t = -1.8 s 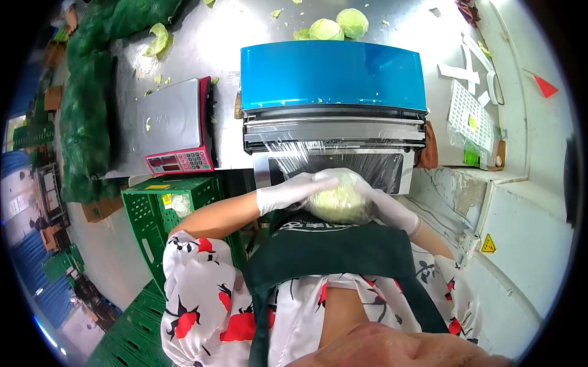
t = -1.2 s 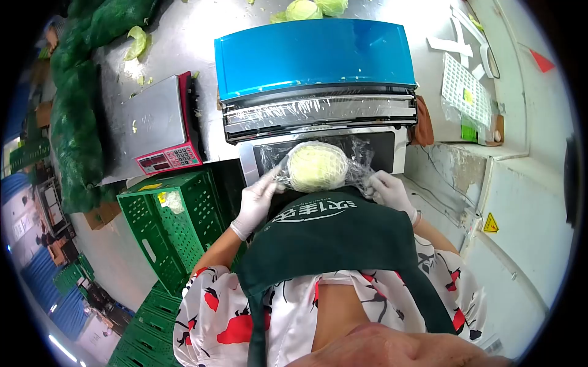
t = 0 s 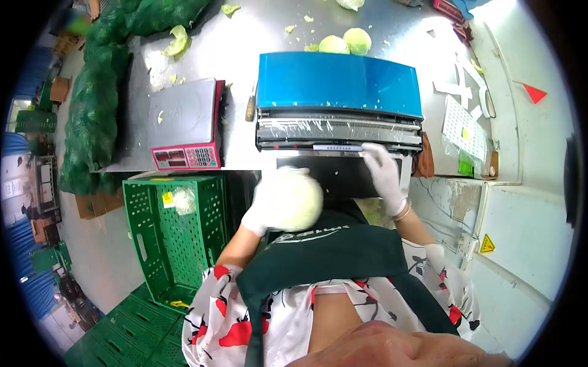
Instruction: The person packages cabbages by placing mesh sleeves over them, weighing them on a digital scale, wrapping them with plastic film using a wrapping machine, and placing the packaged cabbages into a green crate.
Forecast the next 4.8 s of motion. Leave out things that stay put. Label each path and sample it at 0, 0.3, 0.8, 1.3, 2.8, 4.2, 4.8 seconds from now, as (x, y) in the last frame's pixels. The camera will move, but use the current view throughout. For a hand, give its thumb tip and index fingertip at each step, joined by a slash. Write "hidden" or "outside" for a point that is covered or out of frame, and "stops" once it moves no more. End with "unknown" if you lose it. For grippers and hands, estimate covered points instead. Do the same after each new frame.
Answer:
netted cabbage in plastic film: (294, 200) (164, 209) (173, 236) stops
pale green cabbage: (356, 41) (356, 41) (355, 39) (301, 14) (172, 127) (172, 127) (190, 137)
white foam mesh sleeve: hidden hidden hidden hidden (271, 54) (206, 144) (200, 118)
left hand: (281, 176)/(299, 170) (146, 208)/(153, 193) (141, 191)/(137, 196) (278, 8)/(289, 12) (208, 105)/(214, 90) (158, 178)/(159, 169) (168, 143)/(171, 131)
right hand: (366, 156)/(365, 146) (383, 61)/(385, 56) (344, 31)/(355, 39) (348, 7)/outside (232, 71)/(230, 67) (190, 118)/(190, 123) (180, 101)/(183, 104)

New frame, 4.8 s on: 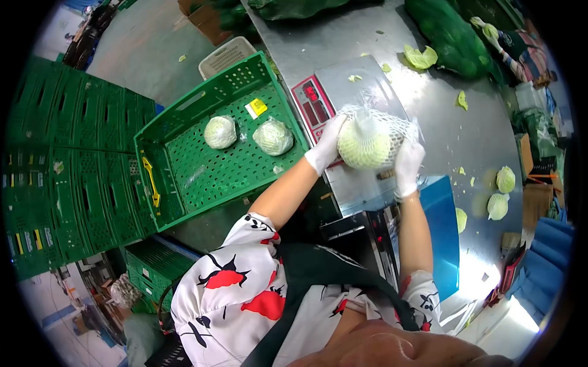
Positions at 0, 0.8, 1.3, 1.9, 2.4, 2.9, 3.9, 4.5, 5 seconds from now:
pale green cabbage: (364, 143) (437, 258) (438, 255) (438, 255) (399, 283) (357, 277) (332, 293) (280, 149) (256, 154)
white foam mesh sleeve: (375, 134) (435, 250) (434, 248) (434, 248) (397, 277) (356, 272) (329, 291) (279, 148) (256, 154)
clear plastic wrapping film: (398, 257) (398, 257) (399, 260) (443, 269) (413, 274) (380, 275) (402, 263) stops
left hand: (347, 115)/(362, 115) (445, 245)/(449, 237) (399, 230)/(415, 210) (434, 267)/(475, 235) (409, 292)/(416, 271) (370, 276)/(362, 276) (387, 279)/(401, 272) (288, 141)/(300, 138) (360, 127)/(363, 107)
right hand: (408, 132)/(401, 130) (434, 266)/(457, 267) (413, 293)/(420, 300) (446, 300)/(475, 289) (419, 298)/(415, 286) (381, 296)/(368, 287) (368, 288)/(364, 282) (437, 287)/(440, 283) (455, 215)/(461, 221)

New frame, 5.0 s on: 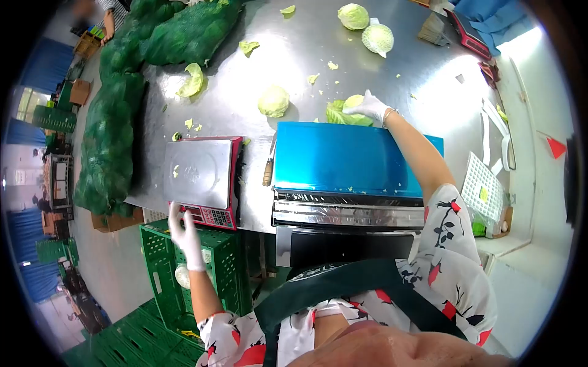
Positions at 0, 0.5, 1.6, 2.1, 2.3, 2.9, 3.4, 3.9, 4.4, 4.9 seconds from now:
pale green cabbage: (356, 107) (251, 129) hidden (194, 178) (224, 174) (345, 176) (340, 174) stops
pale green cabbage: (273, 101) hidden (288, 102) (244, 109) (286, 126) (385, 177) stops
white foam mesh sleeve: hidden hidden hidden hidden hidden (491, 142) (491, 142) (484, 138) (416, 224) (371, 231)
left hand: (187, 213)/(174, 203) (271, 147)/(218, 127) unknown
right hand: (346, 111)/(365, 99) (257, 112)/(258, 103) (271, 99)/(285, 98) (236, 108)/(242, 103) (280, 131)/(288, 106) (390, 175)/(405, 161) (470, 143)/(473, 142) (485, 133)/(491, 135) (450, 184)/(444, 173) (408, 242)/(399, 218)

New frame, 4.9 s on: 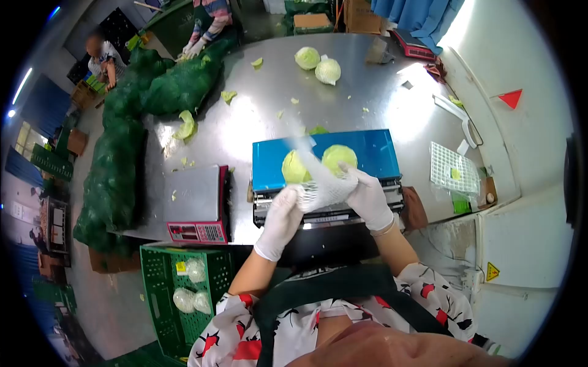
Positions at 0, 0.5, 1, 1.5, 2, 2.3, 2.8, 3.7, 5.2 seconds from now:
pale green cabbage: (296, 167) (296, 167) (296, 167) (307, 161) (308, 163) (313, 164) (313, 166) (308, 157) (318, 266)
pale green cabbage: (339, 161) (339, 161) (339, 161) (342, 157) (340, 159) (345, 163) (350, 162) (344, 156) (352, 268)
white foam mesh sleeve: (322, 186) (322, 216) (323, 167) (325, 156) (324, 156) (329, 160) (331, 162) (327, 158) (335, 267)
clear plastic wrapping film: hidden hidden (327, 200) (327, 200) (327, 200) (327, 200) (326, 204) (327, 181) (324, 210)
left hand: (292, 191)/(306, 185) (269, 207)/(292, 200) (285, 154)/(282, 163) (296, 149)/(309, 141) (322, 171)/(290, 151) (321, 169)/(292, 154) (281, 204)/(269, 188) (312, 166)/(295, 142) (304, 272)/(310, 272)
right hand: (349, 181)/(338, 168) (369, 194)/(354, 191) (358, 147)/(353, 154) (345, 145)/(334, 138) (350, 147)/(349, 139) (357, 150)/(361, 146) (370, 192)/(375, 185) (344, 162)/(349, 141) (351, 267)/(352, 269)

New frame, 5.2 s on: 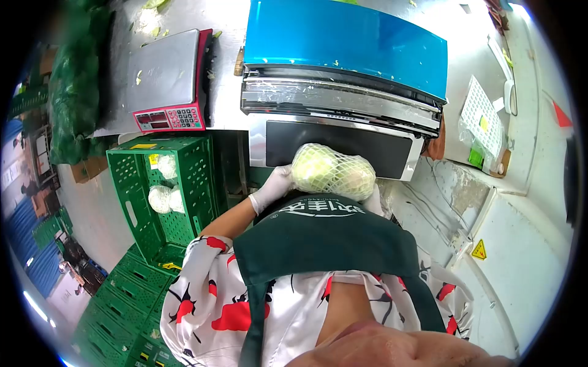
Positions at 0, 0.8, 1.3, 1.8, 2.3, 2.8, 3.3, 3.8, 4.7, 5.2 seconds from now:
pale green cabbage: (315, 168) (221, 146) (139, 194) (127, 188) (145, 155) hidden hidden hidden hidden (138, 158)
pale green cabbage: (354, 178) (272, 164) (167, 182) (133, 180) (151, 160) hidden hidden hidden hidden (151, 161)
cabbage in white mesh sleeve: outside outside outside outside outside outside outside outside outside (379, 19)
white foam mesh sleeve: (334, 172) (239, 147) (153, 187) (132, 183) (149, 159) hidden hidden hidden hidden (146, 160)
left hand: (300, 177)/(306, 177) (142, 182)/(158, 149) (166, 183)/(160, 174) (123, 193)/(129, 176) (135, 170)/(146, 157) (143, 163)/(133, 176) (125, 140)/(112, 140) outside (373, 42)/outside (274, 93)/(248, 63)
right hand: (354, 180)/(354, 181) (250, 153)/(229, 141) (145, 168)/(138, 180) (158, 192)/(163, 178) (225, 131)/(223, 136) outside outside outside (392, 33)/(398, 22) (407, 108)/(434, 105)

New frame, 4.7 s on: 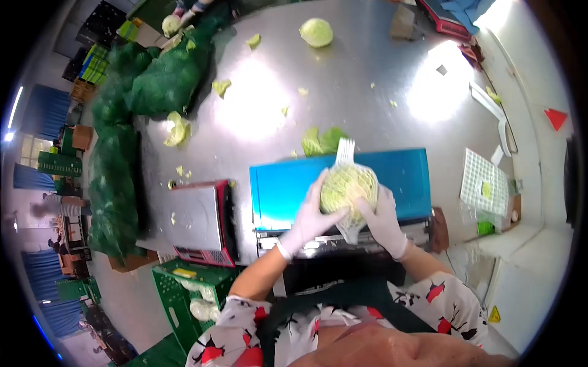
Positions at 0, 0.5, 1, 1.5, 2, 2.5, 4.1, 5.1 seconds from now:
cabbage in white mesh sleeve: (348, 192) (315, 254) (315, 254) (325, 204) (336, 315) (335, 292) (223, 326) hidden
clear plastic wrapping film: hidden (333, 252) (322, 299) (330, 229) (312, 286) (336, 283) hidden hidden
left hand: (345, 210)/(324, 167) (281, 253)/(256, 237) (260, 323)/(266, 317) (325, 228)/(310, 172) (332, 300)/(338, 293) (308, 305)/(309, 288) (231, 318)/(222, 307) (228, 194)/(203, 173)
right hand: (356, 201)/(366, 176) (389, 241)/(414, 230) (404, 317)/(403, 312) (341, 227)/(339, 170) (360, 303)/(350, 292) (375, 297)/(375, 291) (298, 284)/(294, 279) (324, 271)/(321, 267)

